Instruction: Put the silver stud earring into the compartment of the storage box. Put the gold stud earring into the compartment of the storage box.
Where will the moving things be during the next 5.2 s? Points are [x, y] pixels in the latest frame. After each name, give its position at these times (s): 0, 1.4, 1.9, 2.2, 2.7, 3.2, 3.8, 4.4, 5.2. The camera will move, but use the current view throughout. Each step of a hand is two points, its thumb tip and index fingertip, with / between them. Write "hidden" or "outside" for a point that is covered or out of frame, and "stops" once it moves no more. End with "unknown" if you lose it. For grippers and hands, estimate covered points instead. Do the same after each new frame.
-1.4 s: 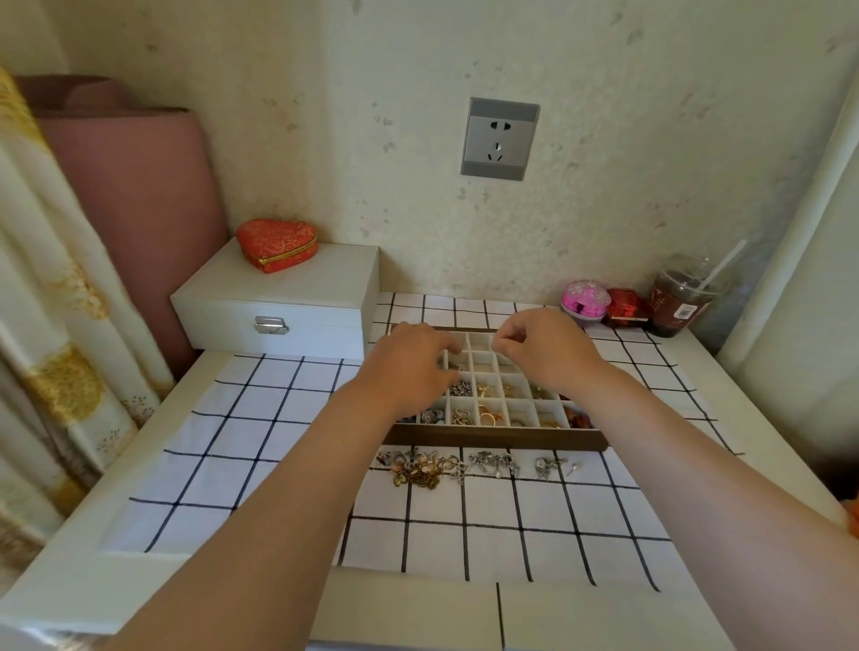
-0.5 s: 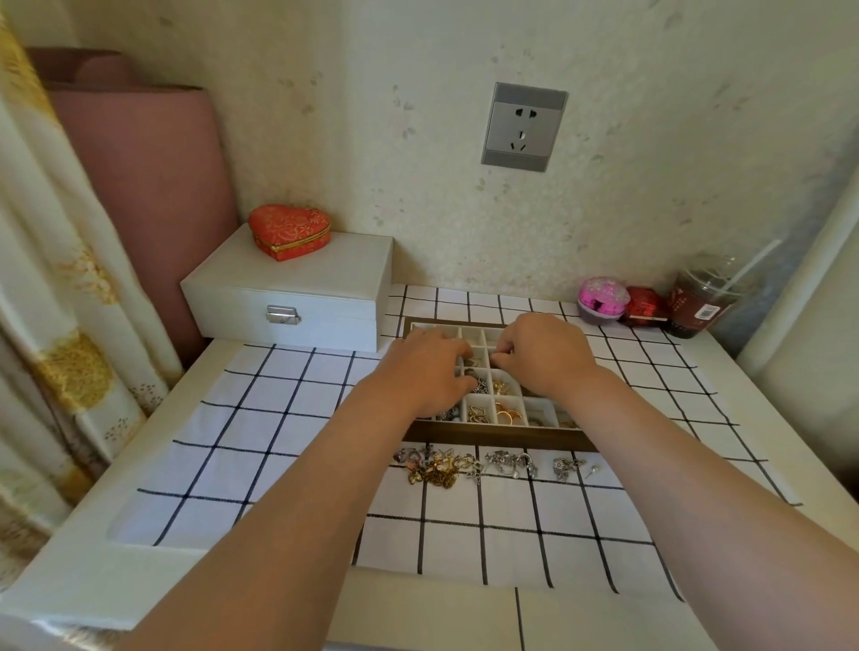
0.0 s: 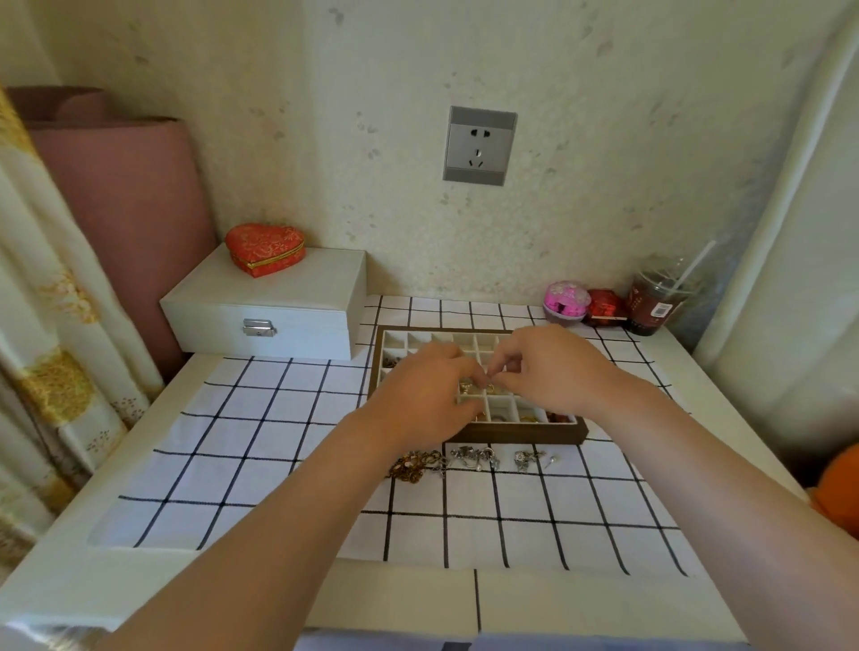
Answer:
silver stud earring: hidden [514, 413] [502, 389] [503, 373] [456, 303] [427, 309] [485, 359] hidden hidden
left hand: [487, 399]/[489, 382] [516, 409]/[507, 402] [504, 401]/[501, 382] [499, 379]/[506, 363] [453, 305]/[453, 295] [417, 291]/[431, 300] [466, 383]/[461, 345] [474, 384]/[473, 359] [509, 464]/[522, 449]
right hand: [493, 374]/[487, 379] [517, 432]/[517, 433] [512, 437]/[509, 433] [507, 369]/[493, 367] [457, 294]/[450, 303] [429, 299]/[422, 304] [490, 355]/[492, 365] [515, 353]/[504, 349] [530, 451]/[522, 455]

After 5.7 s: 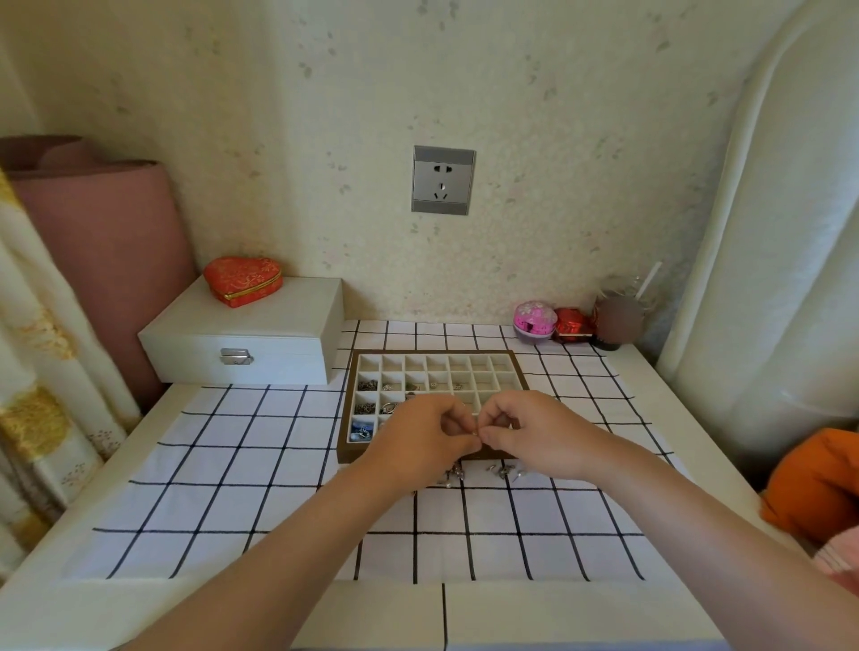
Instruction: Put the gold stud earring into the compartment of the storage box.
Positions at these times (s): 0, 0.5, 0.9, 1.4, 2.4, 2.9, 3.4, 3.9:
gold stud earring: [476, 431] [467, 339] [446, 352] [436, 380] hidden hidden hidden hidden
left hand: [481, 438]/[477, 432] [435, 346]/[438, 340] [415, 387]/[418, 370] [412, 388]/[417, 370] [472, 434]/[479, 431] [483, 466]/[504, 460] [470, 446]/[482, 433] [497, 494]/[512, 479]
right hand: [478, 432]/[476, 434] [470, 331]/[464, 340] [446, 349]/[442, 355] [442, 373]/[442, 381] [499, 433]/[492, 431] [517, 472]/[511, 478] [531, 467]/[523, 475] [520, 506]/[506, 480]

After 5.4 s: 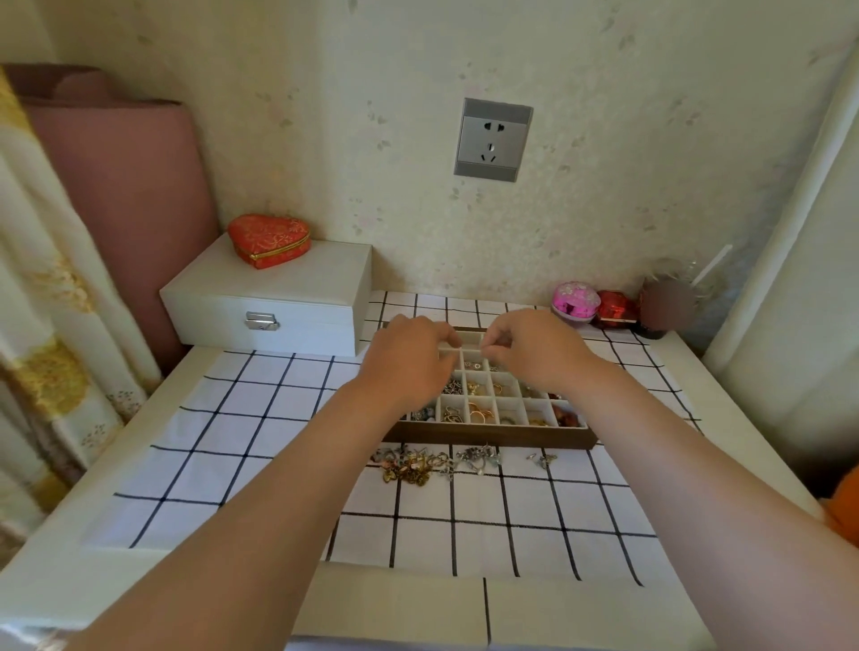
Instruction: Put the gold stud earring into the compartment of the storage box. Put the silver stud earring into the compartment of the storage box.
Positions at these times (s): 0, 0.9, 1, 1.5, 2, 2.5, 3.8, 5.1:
pearl stud earring: hidden hidden hidden [469, 462] [491, 400] [470, 337] hidden hidden
left hand: [456, 347]/[461, 336] [467, 394]/[468, 379] [479, 414]/[475, 406] [457, 467]/[469, 453] [485, 392]/[486, 404] [468, 330]/[474, 341] [478, 404]/[476, 380] [521, 478]/[514, 471]
right hand: [484, 347]/[482, 354] [479, 387]/[472, 390] [482, 419]/[473, 420] [473, 462]/[461, 460] [487, 407]/[489, 400] [468, 345]/[465, 339] [480, 395]/[468, 399] [535, 480]/[518, 459]

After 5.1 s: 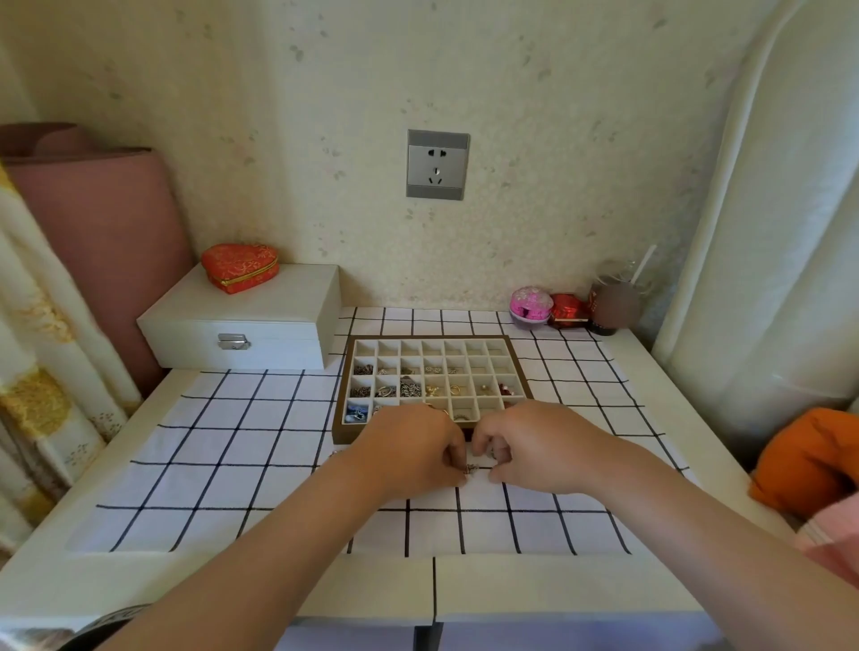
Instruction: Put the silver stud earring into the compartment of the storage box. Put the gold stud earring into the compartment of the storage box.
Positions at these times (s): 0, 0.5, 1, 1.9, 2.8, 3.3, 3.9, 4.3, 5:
gold stud earring: hidden [458, 452] [460, 413] [485, 357] [480, 367] [478, 368] hidden hidden hidden
round silver earring: hidden hidden hidden [432, 458] [432, 458] [432, 458] [432, 458] [424, 455] [454, 480]
left hand: [470, 468]/[466, 463] [461, 448]/[461, 449] [457, 404]/[458, 418] [446, 364]/[447, 354] [470, 380]/[466, 351] [471, 382]/[465, 352] [440, 388]/[444, 380] [416, 442]/[434, 442] [425, 460]/[443, 440]
right hand: [484, 469]/[470, 451] [479, 467]/[457, 453] [459, 437]/[450, 414] [481, 361]/[479, 352] [493, 363]/[473, 368] [492, 359]/[473, 362] [458, 372]/[440, 377] [429, 445]/[418, 450] [460, 468]/[443, 459]

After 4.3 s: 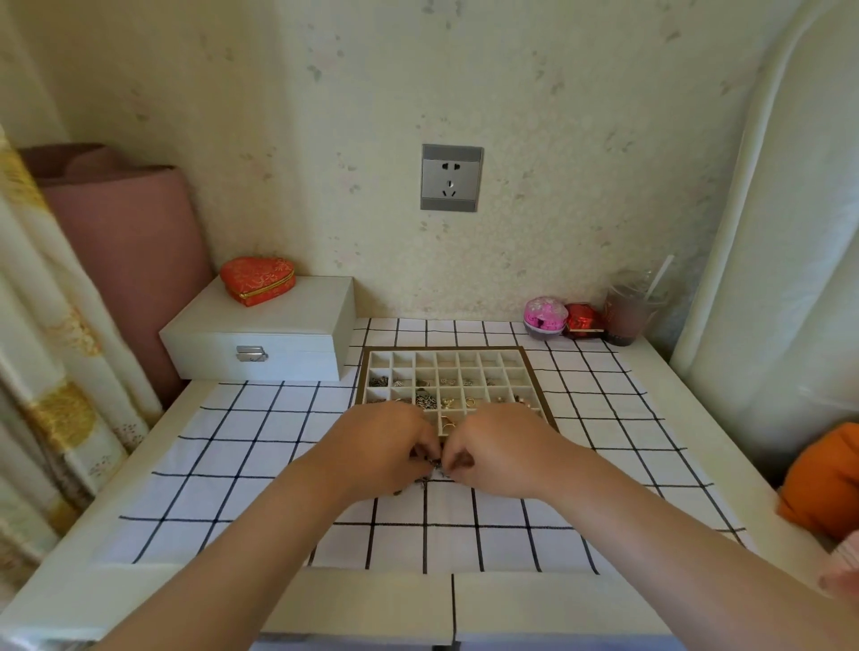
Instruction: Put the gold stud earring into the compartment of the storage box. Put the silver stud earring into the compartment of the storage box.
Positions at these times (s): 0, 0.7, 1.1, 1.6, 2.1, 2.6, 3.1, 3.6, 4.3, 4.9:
round silver earring: [439, 468] [471, 495] [479, 497] [483, 494] [469, 377] [491, 333] [515, 363] [507, 373] hidden hidden
left hand: [432, 455]/[450, 455] [441, 474]/[458, 454] [444, 485]/[455, 472] [483, 503]/[492, 500] [462, 374]/[468, 381] [495, 342]/[488, 331] [503, 357]/[504, 349] [509, 385]/[513, 365] [461, 409]/[470, 413] [424, 456]/[433, 439]
right hand: [444, 458]/[434, 463] [476, 483]/[459, 473] [467, 483]/[466, 488] [479, 471]/[473, 476] [475, 378]/[468, 374] [498, 329]/[490, 329] [517, 357]/[514, 362] [515, 368]/[517, 384] [479, 412]/[465, 418] [439, 453]/[433, 454]

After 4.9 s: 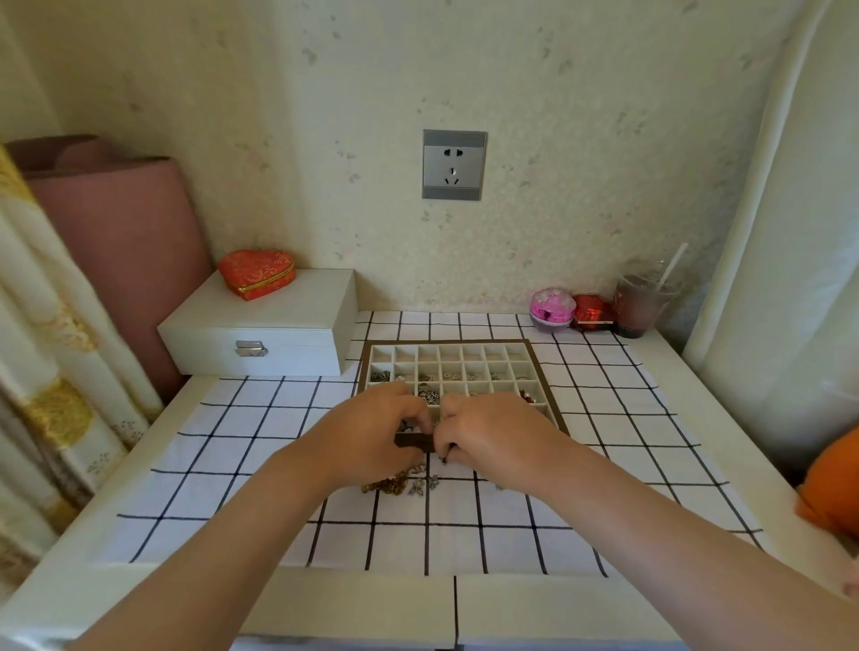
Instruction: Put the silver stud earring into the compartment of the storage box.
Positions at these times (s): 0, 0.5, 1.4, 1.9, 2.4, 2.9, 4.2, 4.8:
dark silver stud earring: [440, 454] [436, 417] [412, 313] [424, 339] [399, 369] hidden hidden hidden
left hand: [427, 453]/[436, 436] [439, 429]/[443, 417] [407, 308]/[414, 312] [403, 346]/[412, 337] [397, 383]/[401, 360] [387, 383]/[394, 357] [485, 474]/[506, 462] [476, 478]/[490, 474]
right hand: [442, 450]/[436, 451] [440, 420]/[442, 419] [415, 309]/[410, 305] [424, 334]/[420, 342] [405, 361]/[410, 373] [418, 347]/[404, 357] [514, 461]/[495, 462] [507, 473]/[493, 464]

